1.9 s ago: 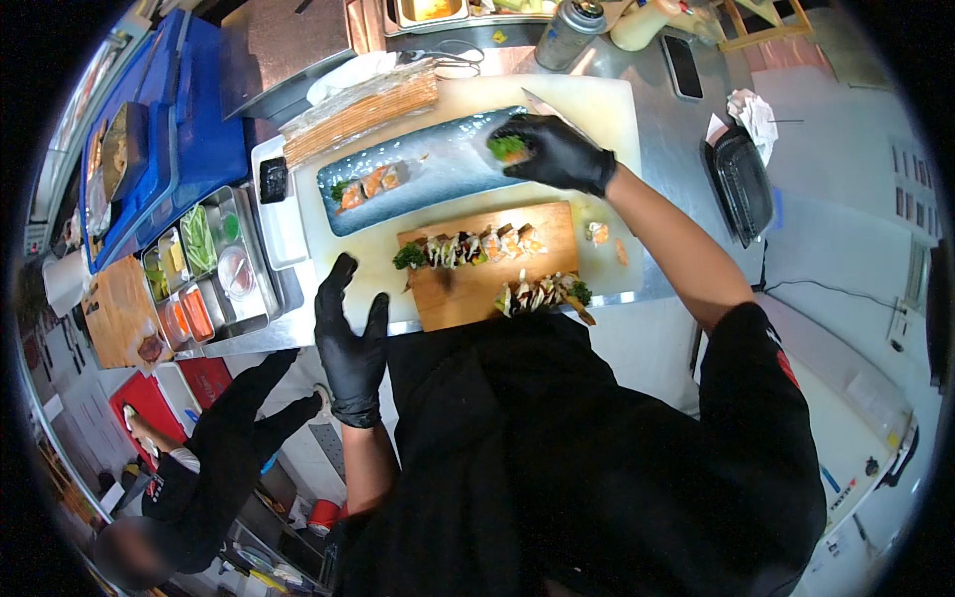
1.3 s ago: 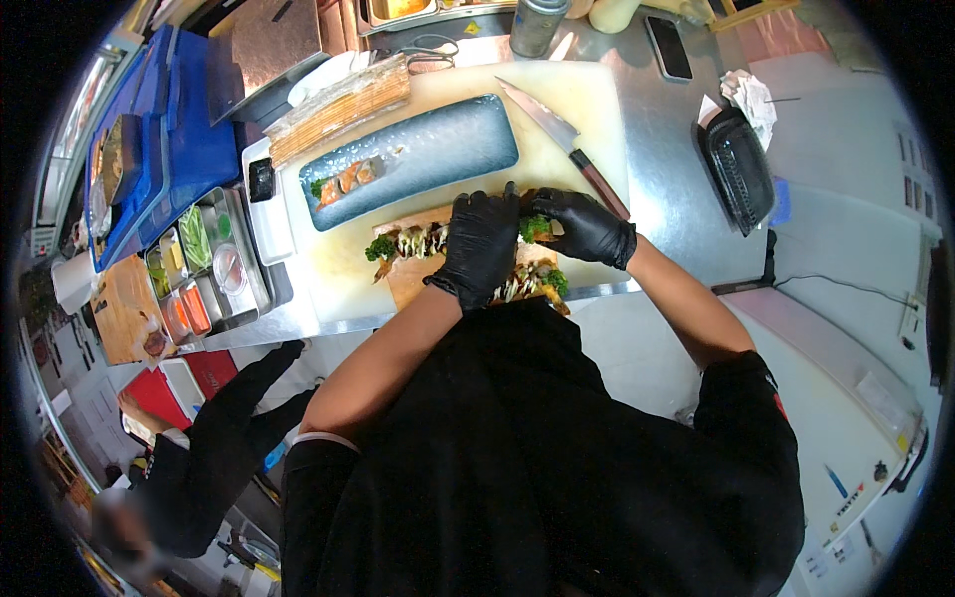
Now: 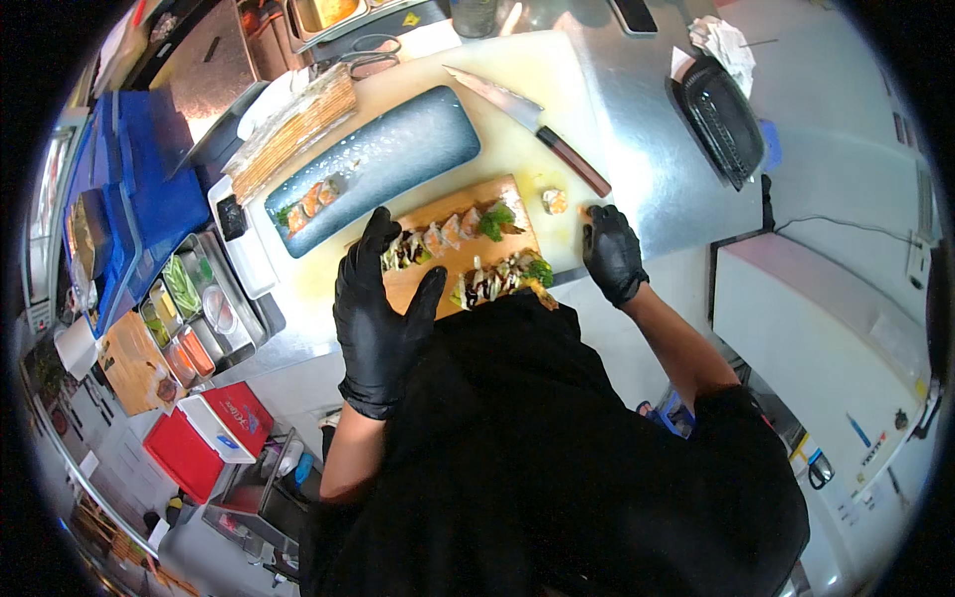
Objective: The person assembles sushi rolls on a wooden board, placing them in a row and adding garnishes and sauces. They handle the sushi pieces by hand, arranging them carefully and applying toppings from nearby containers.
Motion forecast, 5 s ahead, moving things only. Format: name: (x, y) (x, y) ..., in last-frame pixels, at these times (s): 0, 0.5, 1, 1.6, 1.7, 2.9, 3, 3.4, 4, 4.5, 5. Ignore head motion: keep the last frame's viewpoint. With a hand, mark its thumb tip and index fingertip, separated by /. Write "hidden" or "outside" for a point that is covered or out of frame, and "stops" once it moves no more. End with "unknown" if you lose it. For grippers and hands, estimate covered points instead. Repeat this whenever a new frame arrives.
small salmon slice: (585, 213) (532, 194) (484, 204) (498, 198) (497, 199) (483, 211) (478, 217) (478, 217) hidden hidden hidden
left hand: (432, 272)/(383, 211) (390, 285)/(338, 229) (384, 269)/(352, 223) (486, 212)/(491, 183) (486, 212)/(490, 184) (293, 251)/(271, 205) (285, 280)/(261, 238) (260, 332)/(234, 303) (255, 319)/(234, 289) (267, 305)/(250, 273) (281, 294)/(261, 260)
right hand: (593, 230)/(592, 214) (564, 202)/(551, 191) (528, 209)/(498, 206) (533, 211)/(507, 194) (530, 218)/(506, 195) (542, 217)/(500, 198) (544, 209)/(497, 200) (560, 136)/(529, 117) (666, 179)/(624, 139) (539, 195)/(553, 156) (359, 197)/(322, 162)

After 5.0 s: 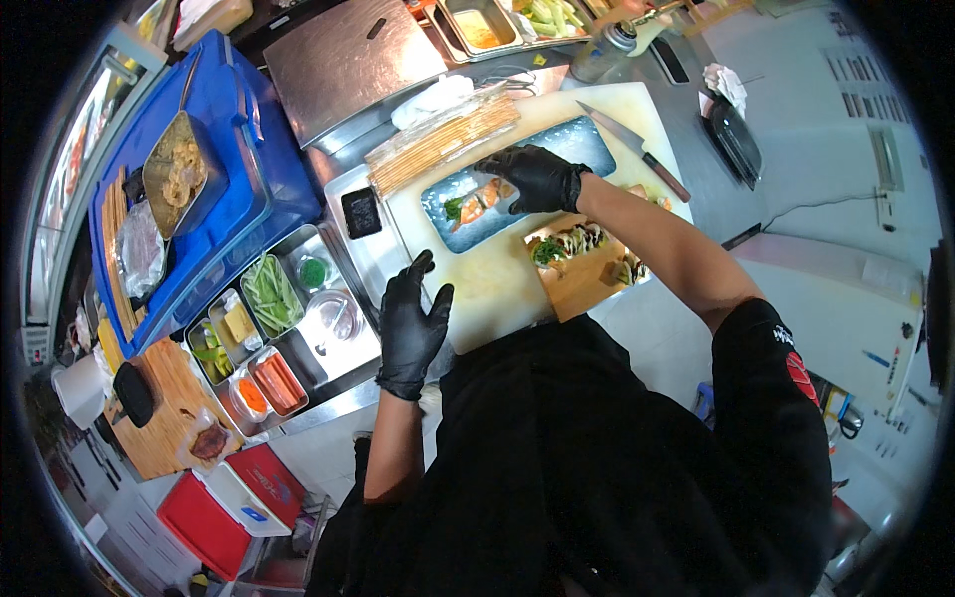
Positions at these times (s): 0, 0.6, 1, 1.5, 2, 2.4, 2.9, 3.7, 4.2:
left hand: (449, 286)/(427, 248) (471, 218)/(462, 197) (470, 217)/(458, 193) (475, 231)/(458, 208) (470, 236)/(459, 210) (473, 232)/(460, 209) (473, 229)/(459, 212) (458, 232)/(455, 222) (465, 227)/(462, 227)
right hand: (512, 201)/(477, 165) (637, 185)/(640, 147) (660, 245)/(666, 213) (648, 252)/(653, 225) (477, 279)/(486, 247) (477, 247)/(483, 225) (472, 250)/(480, 222) (473, 239)/(470, 226) (469, 235)/(464, 221)

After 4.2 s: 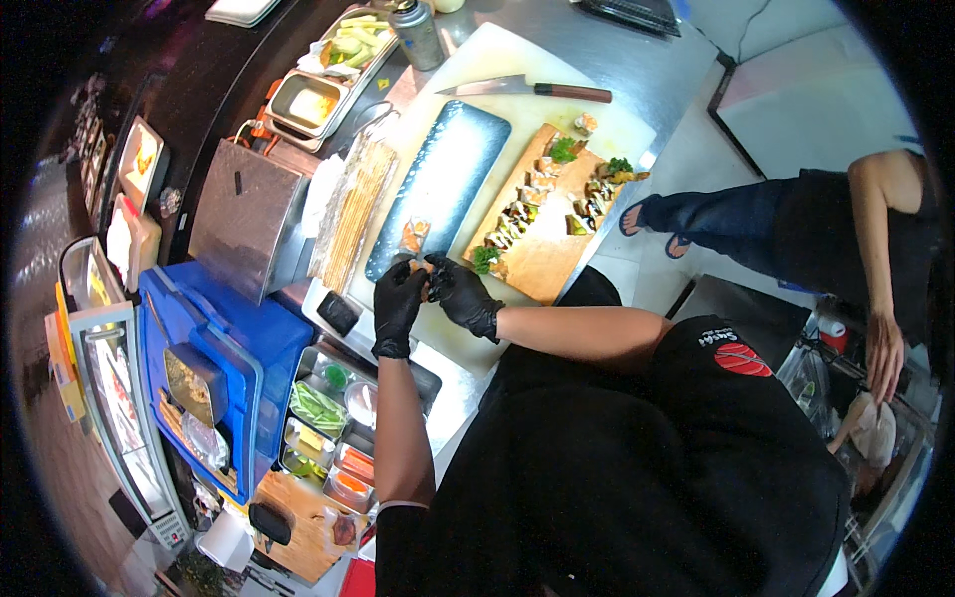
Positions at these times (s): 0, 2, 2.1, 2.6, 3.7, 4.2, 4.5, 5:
salmon sushi end piece with dark green leaves: (421, 269) (543, 285) stops
left hand: (424, 267)/(426, 267) (539, 308)/(523, 278) (540, 306)/(526, 271) (536, 300)/(527, 268) (533, 298)/(522, 274) (535, 299)/(523, 275) (511, 314)/(493, 290) (435, 238)/(412, 222)
right hand: (431, 273)/(423, 262) (563, 291)/(555, 265) (560, 287)/(547, 261) (561, 284)/(546, 263) (550, 291)/(533, 266) (563, 283)/(545, 262) (552, 236)/(530, 215) (429, 221)/(389, 226)

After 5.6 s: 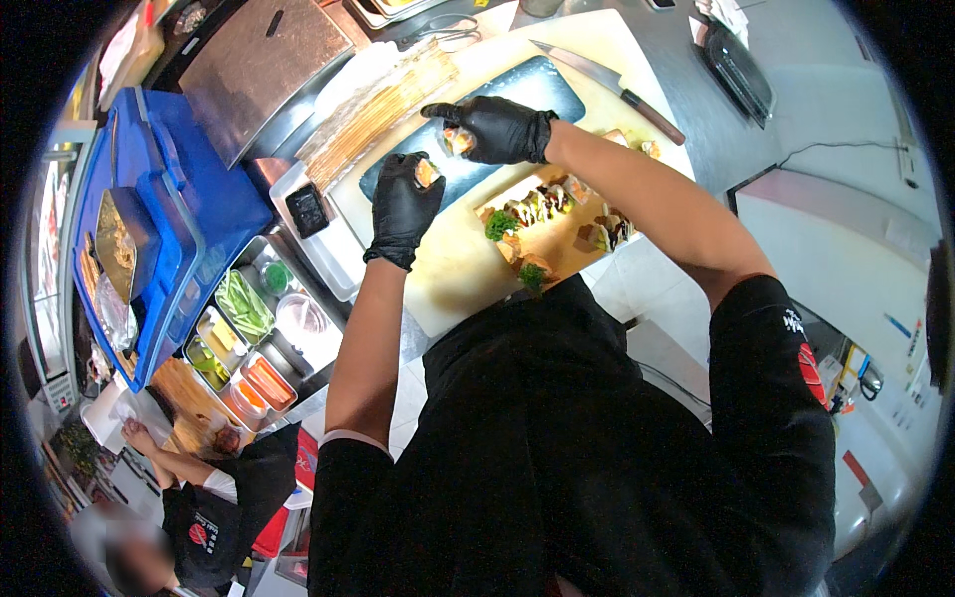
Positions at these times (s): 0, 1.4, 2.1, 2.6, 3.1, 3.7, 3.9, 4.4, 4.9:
salmon-topped sushi roll slice: (425, 173) (426, 175) (426, 175) (438, 169) (431, 142) (567, 249) stops
salmon-topped sushi roll slice: (457, 142) (550, 265) stops
left hand: (438, 179)/(425, 157) (527, 280)/(520, 250) (507, 294)/(493, 262) (448, 294)/(427, 271) (464, 284)/(447, 252) (559, 284)/(505, 241) (562, 268)/(499, 241) (557, 260)/(502, 245) (529, 301)/(479, 279)
right hand: (464, 144)/(423, 111) (563, 261)/(520, 229) (572, 184)/(540, 159) (416, 174)/(435, 166) (437, 154)/(403, 124) (588, 247)/(565, 229) (583, 241)/(560, 229) (578, 247)/(542, 228) (657, 156)/(639, 129)

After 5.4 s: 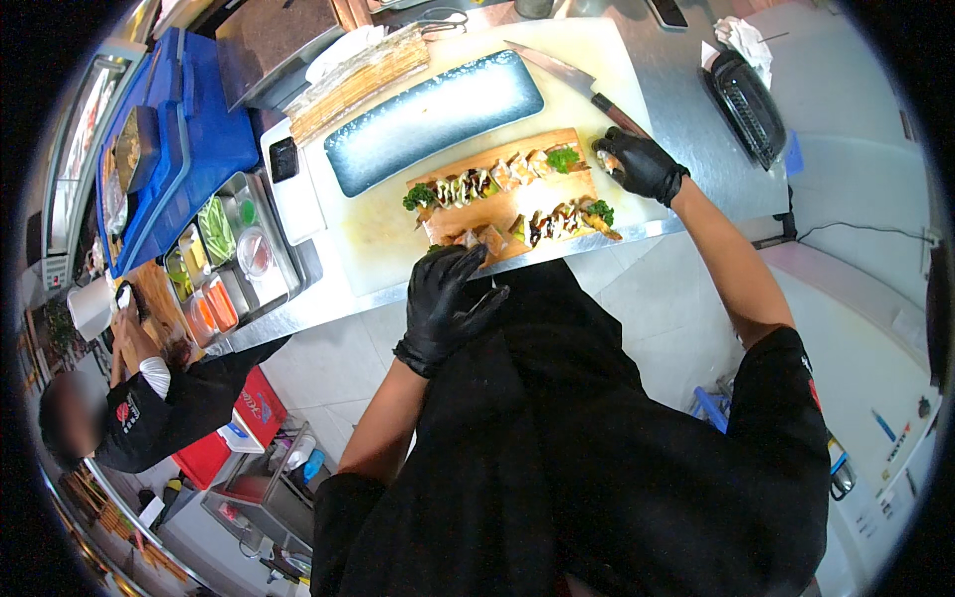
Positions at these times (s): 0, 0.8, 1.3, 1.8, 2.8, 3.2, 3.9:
sushi roll slice with avocado center: (609, 160) (663, 175) (616, 216) (523, 250) (500, 246) stops
left hand: (497, 288)/(477, 246) (517, 242)/(514, 214) (511, 234)/(517, 216) (505, 253)/(489, 207) (501, 243)/(492, 218) (502, 243)/(491, 215) (499, 261)/(479, 215)
right hand: (613, 160)/(599, 149) (651, 184)/(648, 150) (613, 224)/(602, 186) (542, 241)/(522, 226) (517, 234)/(513, 221) (521, 238)/(507, 216) (526, 237)/(507, 212)

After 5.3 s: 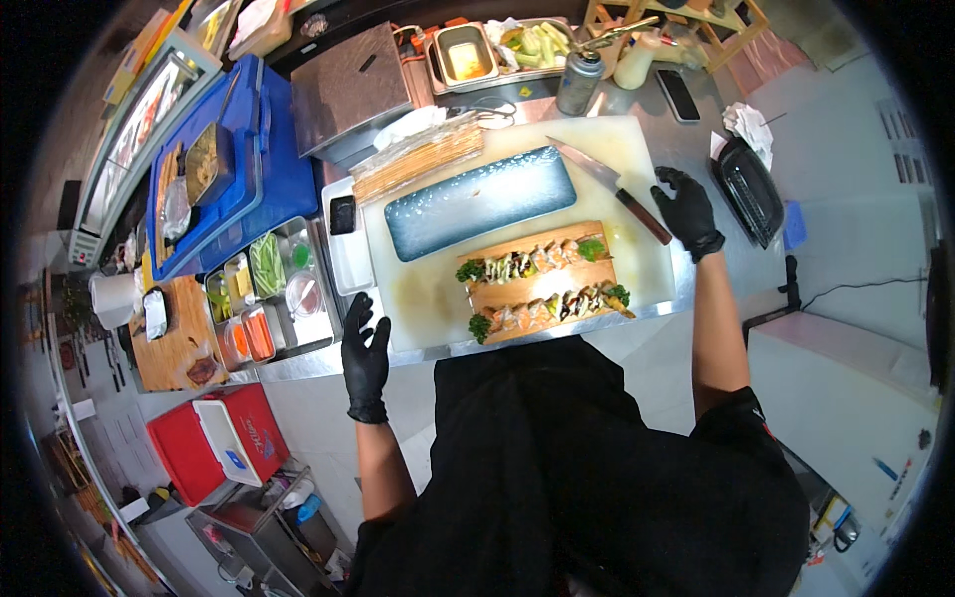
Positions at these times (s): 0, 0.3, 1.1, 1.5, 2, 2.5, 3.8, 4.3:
white wiping cloth: (409, 125) (409, 125) (435, 136) (437, 120) (450, 119) (415, 144) stops
small metal spoon: hidden hidden (315, 309) (315, 309) (315, 309) (341, 284) (299, 298) (400, 312)
plastic tub of orange fish roe: (239, 342) (239, 342) (239, 342) (239, 342) (239, 342) (239, 342) (254, 343) (339, 345)
left hand: (383, 323)/(358, 296) (364, 337)/(343, 309) (377, 258)/(371, 217) (413, 138)/(415, 110) (354, 239)/(333, 195) (332, 296)/(330, 292) (243, 353)/(243, 351) (310, 352)/(309, 334)
right hand: (652, 187)/(653, 169) (657, 137)/(663, 115) (431, 137)/(463, 118) (447, 129)/(456, 112) (464, 102)/(481, 90) (326, 293)/(326, 269) (292, 276)/(296, 286) (406, 330)/(403, 318)

